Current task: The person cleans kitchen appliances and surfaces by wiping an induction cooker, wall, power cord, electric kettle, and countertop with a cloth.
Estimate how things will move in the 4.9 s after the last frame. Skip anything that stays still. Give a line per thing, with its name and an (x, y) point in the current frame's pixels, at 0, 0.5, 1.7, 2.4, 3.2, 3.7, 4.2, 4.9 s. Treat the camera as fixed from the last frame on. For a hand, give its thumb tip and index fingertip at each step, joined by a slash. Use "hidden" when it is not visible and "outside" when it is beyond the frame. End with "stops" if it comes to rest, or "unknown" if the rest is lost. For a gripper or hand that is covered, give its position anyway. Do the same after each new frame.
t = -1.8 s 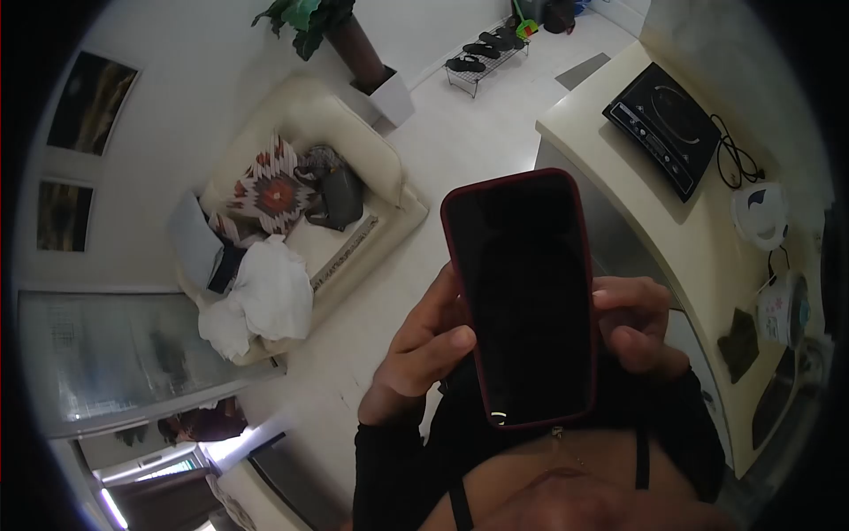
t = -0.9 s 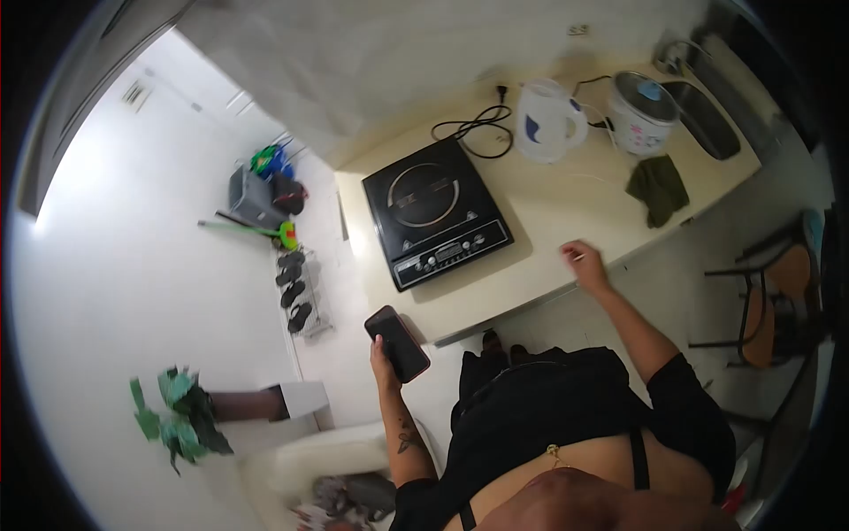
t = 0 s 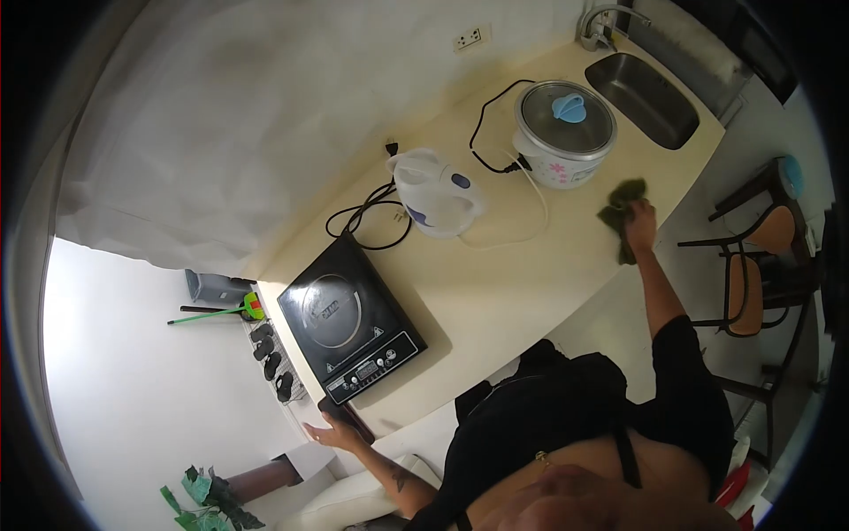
green cleaning cloth: (622, 215) (477, 233) (338, 311) (304, 322) (341, 222) (377, 320) (352, 343) (418, 288)
black induction cooker: (348, 319) (348, 319) (348, 319) (342, 302) (346, 298) (348, 296) (355, 293) (362, 287)
white electric kettle: (438, 194) (433, 187) (469, 227) stops
left hand: (325, 409)/(306, 417) (431, 204)/(408, 146) (304, 380)/(302, 377) (325, 363)/(308, 355) (320, 354)/(308, 344) (310, 359)/(314, 343) (314, 360)/(322, 347) (331, 327)/(327, 322)
right hand: (626, 218)/(625, 203) (473, 212)/(474, 174) (337, 311)/(325, 297) (305, 321)/(296, 317) (328, 231)/(324, 222) (383, 340)/(364, 329) (363, 357)/(348, 347) (414, 305)/(406, 289)

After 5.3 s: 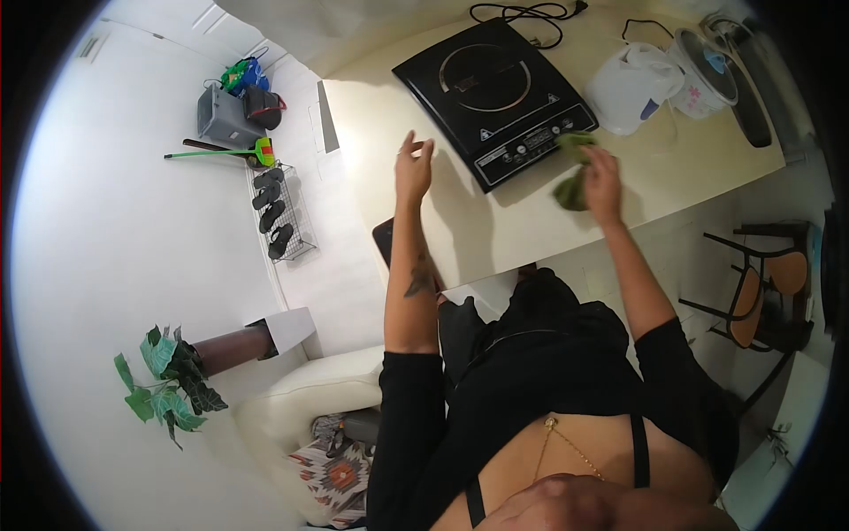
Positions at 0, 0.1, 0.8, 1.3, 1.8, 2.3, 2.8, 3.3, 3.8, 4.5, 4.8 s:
smartphone in red case: (386, 243) (386, 243) (398, 262) (350, 318) (333, 417) (317, 399) stops
green cleaning cloth: (574, 170) (610, 184) (472, 233) (438, 217) (445, 210) (443, 231) (359, 71) (350, 91) (465, 29) (357, 42) (470, 3)
left hand: (428, 143)/(411, 136) (382, 195)/(359, 183) (421, 255)/(360, 230) (365, 308)/(322, 309) (326, 409)/(331, 429) (312, 388)/(308, 414) (281, 323)/(279, 333) (270, 170)/(271, 167) (276, 72)/(286, 46) (241, 25)/(258, 9) (254, 26)/(271, 27)
right hand: (589, 172)/(583, 149) (602, 189)/(603, 172) (475, 243)/(473, 217) (446, 223)/(432, 202) (446, 215)/(446, 193) (435, 235)/(451, 224) (354, 85)/(359, 79) (339, 103)/(344, 85) (445, 29)/(457, 31) (357, 46)/(376, 38) (457, 6)/(473, 4)

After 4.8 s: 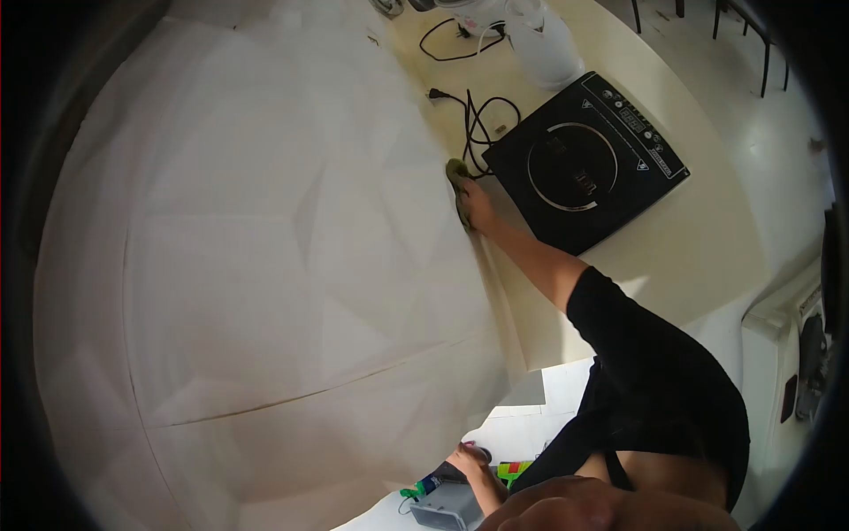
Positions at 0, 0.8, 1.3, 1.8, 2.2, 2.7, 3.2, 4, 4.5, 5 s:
green cleaning cloth: (460, 190) (470, 295) (340, 185) (255, 269) (423, 305) (437, 286) (418, 299) (472, 308) (523, 271) (535, 289)
left hand: (447, 440)/(446, 421) (442, 436)/(435, 422) (449, 430)/(436, 418) (447, 433)/(414, 421) (449, 428)/(405, 427) (449, 430)/(398, 435) (450, 430)/(396, 435) (453, 427)/(392, 442) (488, 439)/(453, 428) (531, 436)/(516, 420)
right hand: (464, 203)/(459, 188) (478, 298)/(457, 271) (331, 188)/(324, 151) (284, 270)/(232, 240) (427, 293)/(392, 280) (447, 307)/(424, 281) (448, 306)/(423, 278) (487, 329)/(473, 310) (523, 299)/(524, 279) (529, 306)/(532, 288)

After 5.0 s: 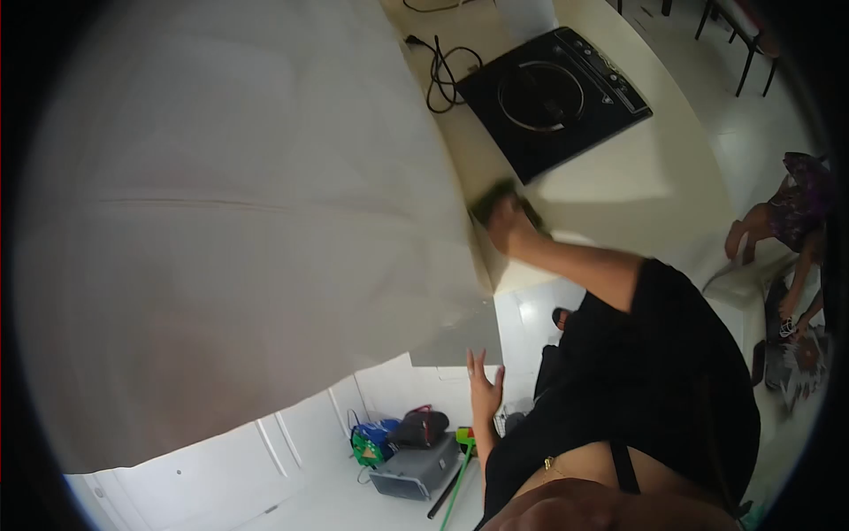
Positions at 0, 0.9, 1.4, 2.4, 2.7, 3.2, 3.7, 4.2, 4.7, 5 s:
green cleaning cloth: (501, 207) (508, 258) (539, 204) (540, 311) (594, 192) (634, 103) (665, 164) (633, 216) (642, 141) (616, 79)
black induction cooker: (552, 101) (552, 101) (552, 101) (552, 101) (552, 101) (545, 105) (589, 156) stops
left hand: (502, 368)/(484, 350) (517, 341)/(505, 317) (547, 350)/(535, 330) (551, 353)/(552, 352) (530, 254)/(531, 247) (496, 156)/(499, 161) (534, 198)/(530, 208) (539, 192)/(524, 196) (540, 184)/(519, 178) (541, 184)/(522, 178)
right hand: (496, 224)/(498, 208) (522, 277)/(508, 261) (537, 234)/(532, 220) (544, 309)/(534, 310) (608, 209)/(594, 192) (632, 90)/(626, 86) (675, 180)/(667, 161) (642, 237)/(627, 227) (643, 160)/(641, 134) (610, 84)/(609, 68)

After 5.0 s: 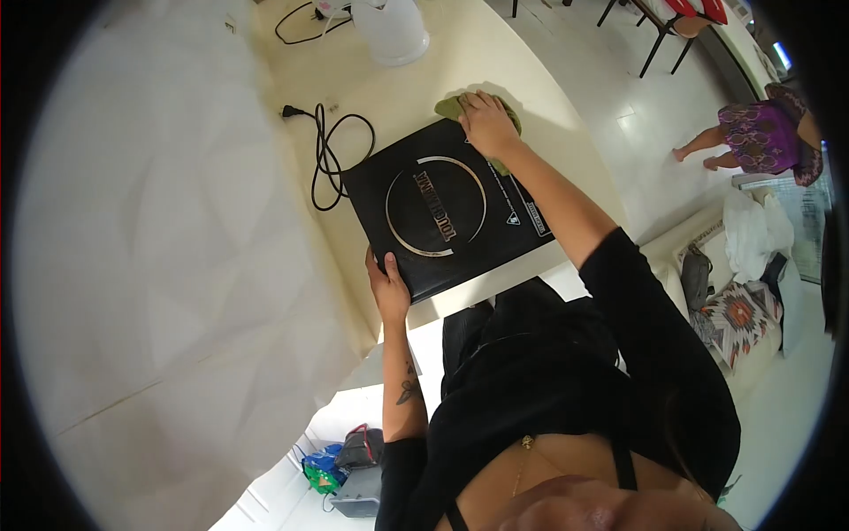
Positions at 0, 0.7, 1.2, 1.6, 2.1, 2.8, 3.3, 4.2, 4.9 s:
green cleaning cloth: (475, 113) (426, 130) (430, 149) (437, 162) (438, 159) (329, 231) (308, 236) hidden (287, 360)
black power cord with plug: (333, 154) (333, 154) (333, 154) (328, 147) (297, 182) (344, 286) (344, 300) (360, 402) (261, 375)
left hand: (390, 253)/(375, 243) (385, 252)/(377, 252) (339, 180)/(301, 185) (335, 173)/(321, 179) (309, 218)/(299, 224) (356, 317)/(347, 313) (351, 289)/(351, 274) outside outside/(268, 528)
right hand: (466, 121)/(467, 101) (436, 145)/(428, 136) (456, 161)/(446, 149) (447, 184)/(431, 168) (449, 180)/(433, 164) (298, 212)/(301, 203) (311, 226)/(281, 228) outside (297, 371)/(287, 350)

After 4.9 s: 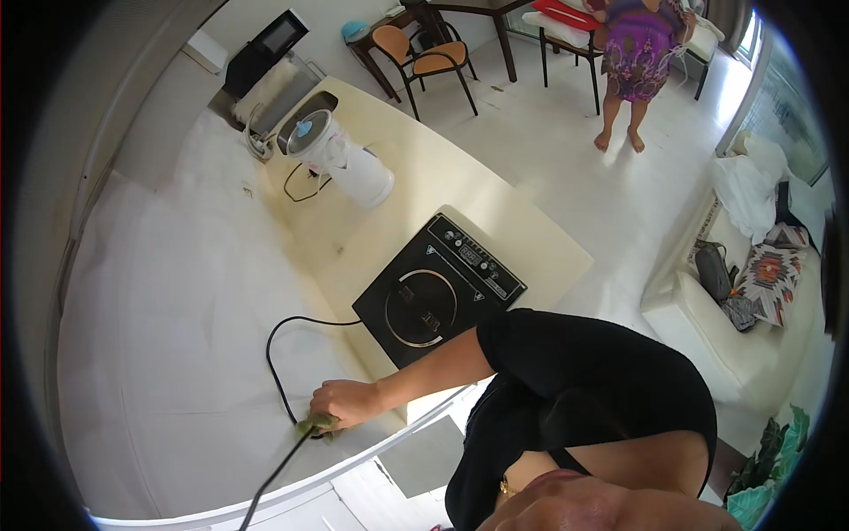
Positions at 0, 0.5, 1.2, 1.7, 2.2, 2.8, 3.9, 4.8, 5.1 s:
green cleaning cloth: (318, 425) (349, 419) (393, 417) (363, 355) (351, 467) (351, 328) (314, 308) (372, 297) (388, 272)
black power cord with plug: (292, 414) (277, 359) (282, 388) (299, 407) (280, 408) (285, 378) (349, 348) (348, 352) (331, 338)
left hand: (264, 514)/(277, 494) (324, 490)/(316, 471) (360, 444)/(347, 413) (361, 439)/(370, 443) (280, 481)/(318, 471) (271, 456)/(306, 470) (413, 389)/(393, 379) (375, 361)/(374, 358) (353, 348)/(365, 349)
right hand: (325, 432)/(318, 419) (305, 408)/(313, 420) (371, 431)/(369, 420) (357, 364)/(352, 349) (367, 467)/(319, 461) (339, 331)/(328, 323) (321, 300)/(310, 303) (358, 291)/(353, 280) (374, 263)/(384, 256)

